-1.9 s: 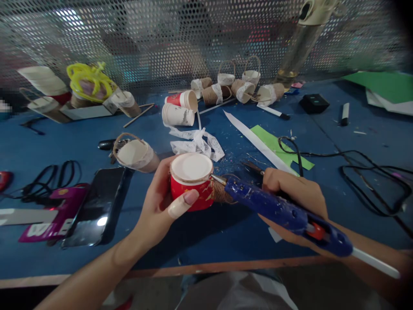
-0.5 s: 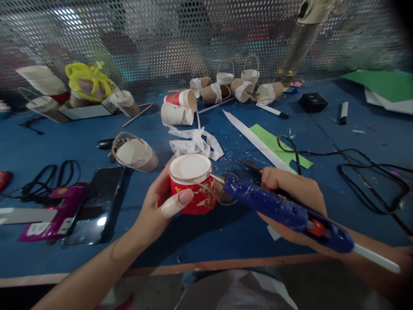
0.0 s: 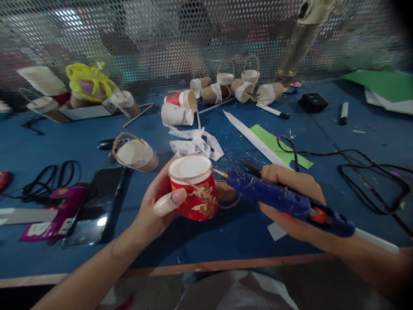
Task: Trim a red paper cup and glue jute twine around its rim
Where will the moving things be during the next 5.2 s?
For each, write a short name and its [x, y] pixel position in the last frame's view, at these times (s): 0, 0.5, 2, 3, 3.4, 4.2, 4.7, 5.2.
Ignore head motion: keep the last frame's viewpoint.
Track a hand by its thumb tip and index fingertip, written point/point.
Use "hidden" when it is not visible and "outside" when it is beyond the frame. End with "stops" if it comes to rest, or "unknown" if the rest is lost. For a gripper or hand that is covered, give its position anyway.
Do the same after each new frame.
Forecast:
red paper cup: [193, 188] [194, 184] [209, 194] [206, 197] [208, 199] [210, 201] [212, 204] [210, 202]
blue hot glue gun: [286, 201] [285, 199] [281, 177] [273, 167] [271, 168] [271, 175] [271, 177] [274, 175]
jute twine strand: [219, 197] [220, 197] [234, 186] stops
left hand: [186, 191]/[194, 160] [188, 185]/[191, 159] [212, 201]/[207, 175] [212, 198]/[202, 180] [212, 201]/[205, 182] [213, 204]/[206, 185] [216, 209]/[215, 182] [206, 199]/[214, 179]
right hand: [256, 197]/[276, 200] [255, 197]/[274, 201] [237, 187]/[244, 192] [236, 182]/[243, 192] [236, 182]/[243, 190] [234, 184]/[243, 191] [233, 186]/[246, 186] [235, 184]/[245, 186]

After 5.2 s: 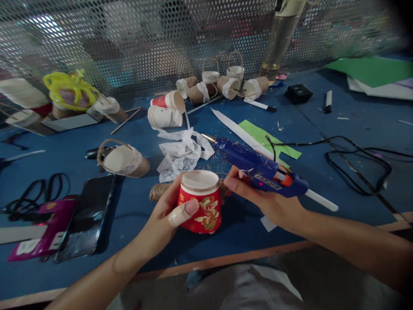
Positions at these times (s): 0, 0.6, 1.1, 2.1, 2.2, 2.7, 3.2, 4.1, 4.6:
red paper cup: [200, 201] [200, 202] [202, 204] [194, 202] [193, 204] [183, 196] [182, 193] [182, 185] [183, 184]
blue hot glue gun: [259, 169] [267, 169] [259, 172] [262, 180] [265, 183] [279, 191] [277, 194] [273, 200] [274, 207]
jute twine strand: [222, 183] [223, 181] [223, 183] [217, 181] [217, 182] [213, 174] [207, 173] hidden hidden
left hand: [195, 199]/[204, 178] [196, 199]/[203, 180] [200, 205]/[207, 183] [183, 205]/[201, 170] [185, 210]/[200, 173] [165, 196]/[191, 168] [169, 195]/[188, 165] [177, 193]/[177, 159] [180, 195]/[177, 159]
right hand: [222, 182]/[233, 183] [225, 182]/[234, 187] [223, 183]/[234, 185] [225, 190]/[232, 185] [226, 192]/[235, 188] [240, 194]/[253, 197] unknown

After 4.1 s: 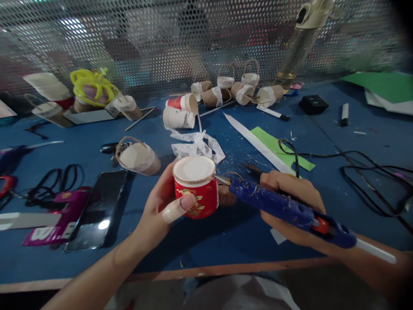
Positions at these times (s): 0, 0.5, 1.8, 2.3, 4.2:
red paper cup: [196, 187] [196, 186] [195, 189] [195, 190] [205, 191]
blue hot glue gun: [288, 211] [288, 218] [288, 205] [288, 199] hidden
left hand: [192, 194]/[191, 161] [194, 196]/[191, 160] [188, 195]/[195, 163] [180, 192]/[195, 160] [209, 199]/[202, 172]

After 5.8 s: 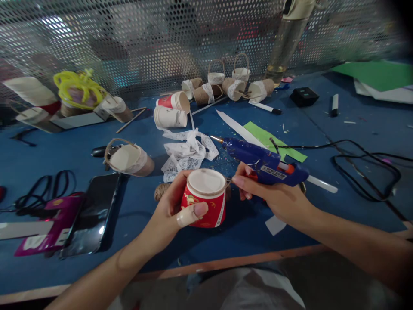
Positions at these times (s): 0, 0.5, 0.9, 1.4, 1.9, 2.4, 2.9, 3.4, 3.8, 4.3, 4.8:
red paper cup: [205, 198] [207, 201] [208, 204] [207, 207] [210, 208] [211, 214] [210, 216] [210, 217] [203, 204] [193, 198] [188, 194]
blue hot glue gun: [263, 164] [264, 167] [264, 169] [264, 171] [265, 172] [264, 175] [260, 173] [260, 176] [267, 176] [277, 186] [278, 202]
jute twine strand: [228, 183] [229, 183] [228, 183] [228, 184] [230, 183] [227, 185] [227, 185] [226, 186] [225, 182] [221, 179] [210, 178]
left hand: [202, 205]/[205, 180] [204, 205]/[209, 180] [202, 202]/[214, 183] [199, 203]/[216, 187] [200, 201]/[219, 186] [201, 211]/[218, 183] [201, 214]/[219, 183] [199, 214]/[219, 182] [188, 198]/[213, 175] [176, 196]/[200, 168] [173, 198]/[192, 164]
right hand: [230, 177]/[241, 188] [229, 180]/[243, 189] [228, 181]/[241, 191] [228, 179]/[238, 187] [229, 180]/[241, 185] [228, 184]/[242, 187] [223, 188]/[240, 187] [224, 191]/[236, 190] [228, 189]/[239, 185] [240, 189]/[263, 194] [246, 197]/[265, 204]

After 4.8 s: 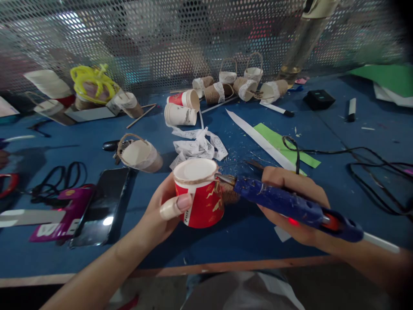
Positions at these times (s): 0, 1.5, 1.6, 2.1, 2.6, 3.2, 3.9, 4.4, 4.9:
red paper cup: [199, 193] [197, 186] [198, 186] [198, 187] [196, 186] [216, 197] [219, 202] [218, 205] [218, 206]
blue hot glue gun: [294, 208] [293, 211] [294, 216] [294, 212] [292, 191] [292, 185] [285, 177] [285, 175] [282, 178]
jute twine strand: [221, 178] [218, 183] [219, 188] [220, 184] [224, 181] [240, 187] stops
left hand: [186, 196]/[202, 162] [186, 194]/[191, 162] [187, 195]/[192, 162] [190, 194]/[197, 158] [186, 185]/[198, 156] [213, 204]/[215, 174] [211, 208]/[218, 179] [207, 204]/[218, 178] [203, 208]/[215, 177]
right hand: [258, 200]/[279, 209] [263, 201]/[284, 206] [264, 205]/[284, 209] [260, 203]/[285, 207] [260, 193]/[273, 197] [240, 197]/[251, 186] [242, 191]/[260, 186] [242, 189]/[258, 185] [241, 189]/[253, 185]

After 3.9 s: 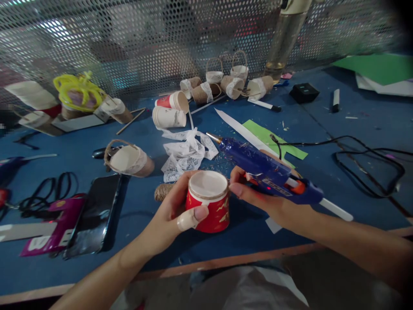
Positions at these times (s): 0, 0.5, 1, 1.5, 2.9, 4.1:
red paper cup: [208, 201] [207, 204] [208, 205] [211, 206] [191, 199] [185, 187]
blue hot glue gun: [267, 171] [267, 170] [266, 173] [263, 172] [285, 170] [281, 205]
jute twine strand: [229, 184] [229, 183] [229, 183] [227, 183] [223, 182] [208, 188]
left hand: [200, 208]/[207, 179] [195, 204]/[207, 177] [192, 208]/[205, 177] [198, 215]/[210, 177] [176, 203]/[203, 166] [177, 198]/[184, 160]
right hand: [229, 189]/[245, 182] [229, 186]/[244, 181] [228, 187]/[239, 181] [227, 185]/[240, 183] [240, 191]/[250, 183] [253, 198]/[271, 200]

